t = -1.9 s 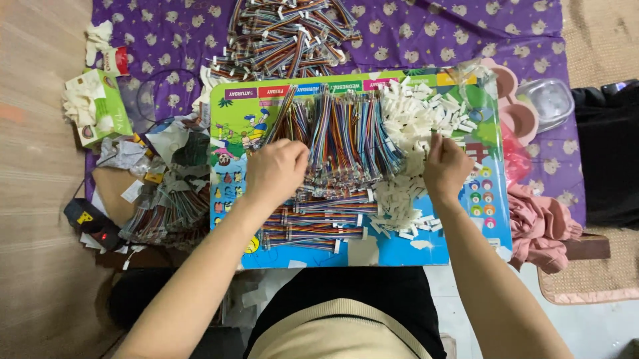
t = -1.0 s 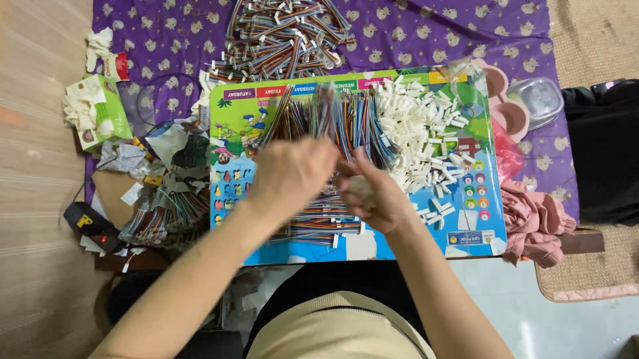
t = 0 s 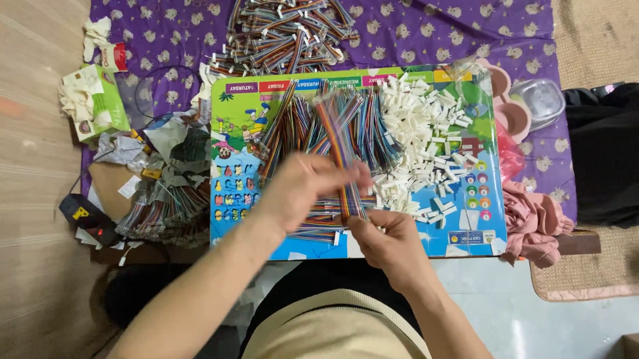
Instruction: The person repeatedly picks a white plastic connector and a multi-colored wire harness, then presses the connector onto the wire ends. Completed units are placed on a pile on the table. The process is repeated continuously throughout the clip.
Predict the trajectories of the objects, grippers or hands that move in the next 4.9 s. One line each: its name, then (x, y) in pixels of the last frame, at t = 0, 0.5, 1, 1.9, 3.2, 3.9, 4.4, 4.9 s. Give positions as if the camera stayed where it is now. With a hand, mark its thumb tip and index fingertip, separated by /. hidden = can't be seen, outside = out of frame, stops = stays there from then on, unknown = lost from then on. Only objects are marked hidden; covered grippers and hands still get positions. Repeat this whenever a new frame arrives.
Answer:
handful of white plastic connectors: (392, 226) (408, 219) (427, 210) hidden (390, 229) (401, 214) (410, 233) (409, 231)
multi-colored wire harness: (341, 165) (340, 251) (336, 256) (322, 252) (320, 239) (320, 234) (308, 227) (306, 223)
left hand: (360, 170)/(367, 179) (387, 216)/(387, 221) (384, 222)/(380, 231) (374, 222)/(381, 220) (370, 235)/(369, 241) (366, 236)/(371, 240) (358, 229)/(357, 233) (354, 228)/(355, 232)
right hand: (346, 218)/(354, 242) (388, 184)/(385, 216) (385, 195)/(375, 203) (369, 199)/(361, 199) (382, 201)/(371, 194) (369, 212)/(362, 205) (383, 225)/(372, 215) (382, 224)/(374, 214)

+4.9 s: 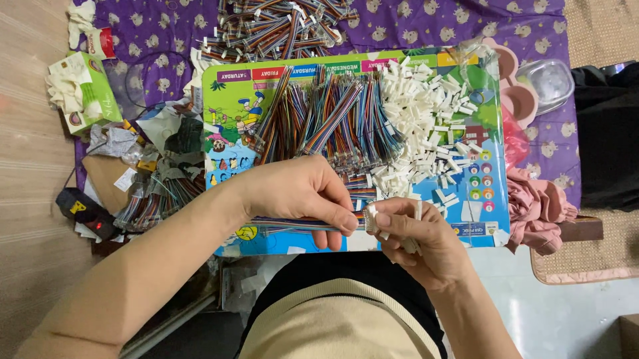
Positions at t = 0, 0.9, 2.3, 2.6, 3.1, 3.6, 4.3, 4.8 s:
handful of white plastic connectors: (410, 229) (409, 233) (404, 232) (400, 235) (409, 235) (399, 236) stops
multi-colored wire harness: (303, 223) (302, 226) (304, 230) (303, 234) (306, 237) (302, 235) (301, 227) (301, 229)
white plastic connector: (370, 218) (367, 224) (363, 226) (361, 230) (366, 231) (360, 232) (361, 224) (364, 229)
left hand: (352, 231)/(353, 234) (349, 232)/(350, 237) (347, 234)/(337, 251) (350, 240)/(332, 256) (352, 221)/(326, 231) (348, 233)/(333, 251) (351, 229)/(325, 237) (347, 231)/(336, 247)
right hand: (382, 222)/(374, 211) (376, 228)/(370, 219) (363, 232)/(367, 234) (357, 237)/(367, 240) (369, 237)/(371, 239) (357, 240)/(364, 241) (361, 231)/(362, 232) (363, 234)/(364, 237)

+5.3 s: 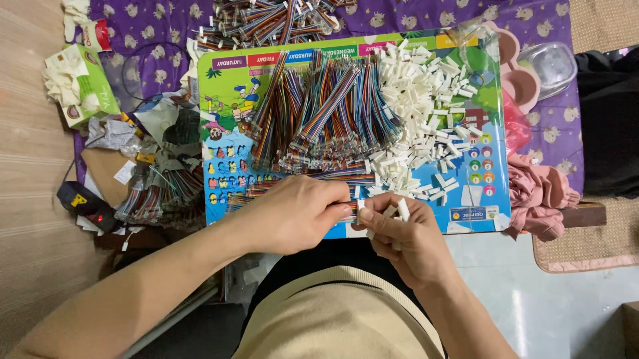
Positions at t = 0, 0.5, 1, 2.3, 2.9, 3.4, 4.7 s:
handful of white plastic connectors: (395, 212) (428, 208) (413, 197) hidden (416, 195) (404, 224) (406, 215)
multi-colored wire harness: (329, 104) (329, 104) (321, 105) (329, 227) (322, 224) (312, 219) (301, 225)
left hand: (343, 206)/(335, 221) (323, 157)/(321, 167) (310, 114)/(310, 111) (392, 191)/(386, 200) (377, 190)/(376, 198) (370, 221)/(370, 231) (348, 230)/(350, 238)
right hand: (359, 212)/(361, 217) (442, 167)/(410, 184) (421, 151)/(383, 161) (387, 170)/(376, 174) (384, 168)/(371, 188) (388, 184)/(372, 178) (378, 224)/(372, 214)

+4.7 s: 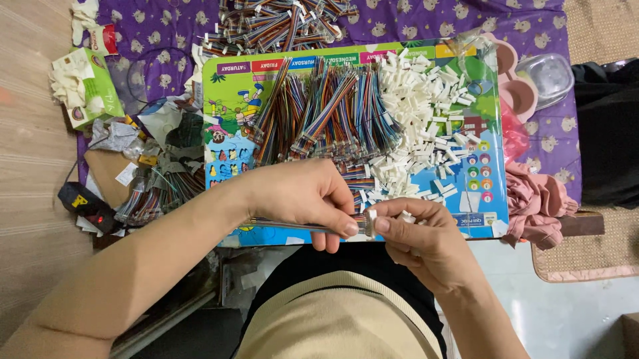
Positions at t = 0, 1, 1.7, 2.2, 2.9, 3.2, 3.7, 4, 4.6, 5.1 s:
handful of white plastic connectors: (405, 218) (395, 226) (393, 212) (405, 209) (380, 195) (368, 224) (412, 205) (409, 207) (399, 214) (408, 222)
multi-colored wire harness: (303, 225) (300, 223) (302, 206) (312, 184) (312, 184) (312, 184) hidden hidden hidden hidden
multi-colored wire harness: (326, 113) (326, 113) (326, 113) (330, 110) (368, 130) (333, 167) (326, 226) (328, 225) (323, 219) (316, 224)
white plastic connector: (371, 221) (358, 219) (362, 201) (367, 173) hidden hidden hidden hidden hidden hidden
left hand: (349, 232)/(350, 239) (341, 222)/(324, 243) (350, 208)/(339, 224) (317, 143)/(310, 128) (362, 183)/(364, 189) (340, 114)/(350, 129) (378, 194)/(376, 203) (377, 197)/(376, 205) (368, 190)/(365, 205) (370, 225)/(370, 232)
right hand: (378, 226)/(372, 217) (358, 223)/(358, 225) (364, 208)/(364, 208) (407, 173)/(386, 185) (347, 198)/(346, 203) (336, 235)/(339, 240) (389, 170)/(376, 180) (384, 173)/(375, 185) (392, 172)/(373, 181) (380, 199)/(374, 186)

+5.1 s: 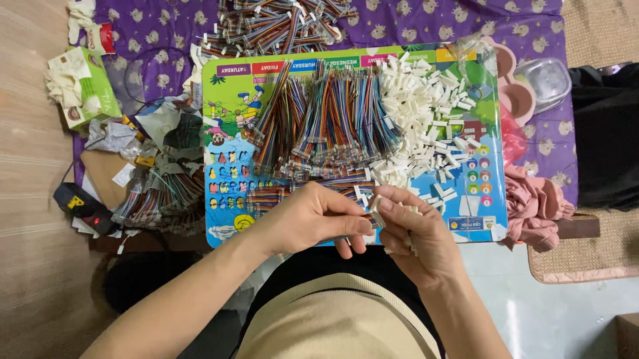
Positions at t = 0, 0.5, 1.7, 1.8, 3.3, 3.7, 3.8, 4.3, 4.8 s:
multi-colored wire harness: (319, 229) (321, 229) (305, 230) (306, 230) (304, 237) (305, 240) (302, 242) (304, 232) (309, 228)
white plastic connector: (376, 204) (372, 205) (373, 233) (372, 233) (368, 235) (370, 236) (369, 236) (367, 227) (368, 223)
left hand: (373, 231)/(373, 238) (371, 225)/(374, 236) (359, 240)/(344, 248) (360, 241)/(343, 250) (360, 242)/(348, 253) (362, 241)/(350, 253) (360, 242)/(350, 256) (356, 227)/(346, 247) (356, 224)/(340, 249)
right hand: (382, 204)/(376, 190) (379, 216)/(375, 199) (379, 237)/(372, 229) (378, 238)/(372, 229) (371, 238)/(369, 236) (374, 238)/(371, 238) (374, 240)/(369, 238) (368, 230)/(371, 231) (362, 227)/(369, 233)

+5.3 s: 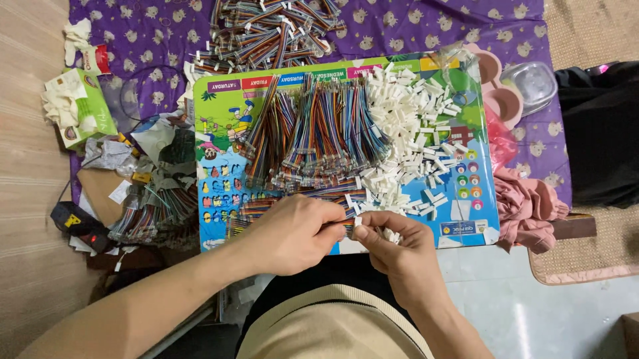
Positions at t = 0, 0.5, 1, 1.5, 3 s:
handful of white plastic connectors: (390, 235) (391, 235) (390, 236) hidden (353, 211)
multi-colored wire harness: (296, 228) (296, 228) (299, 231) (295, 211) (294, 210)
white plastic connector: (357, 224) (359, 225) (357, 228) (354, 206) hidden
left hand: (342, 227)/(316, 235) (346, 232)/(320, 237) (339, 224)/(334, 238) (337, 205)/(340, 214) (322, 160)/(319, 179)
right hand: (357, 230)/(358, 231) (362, 228)/(361, 231) (360, 230)/(359, 230) (385, 207)/(379, 218) (346, 171)/(319, 179)

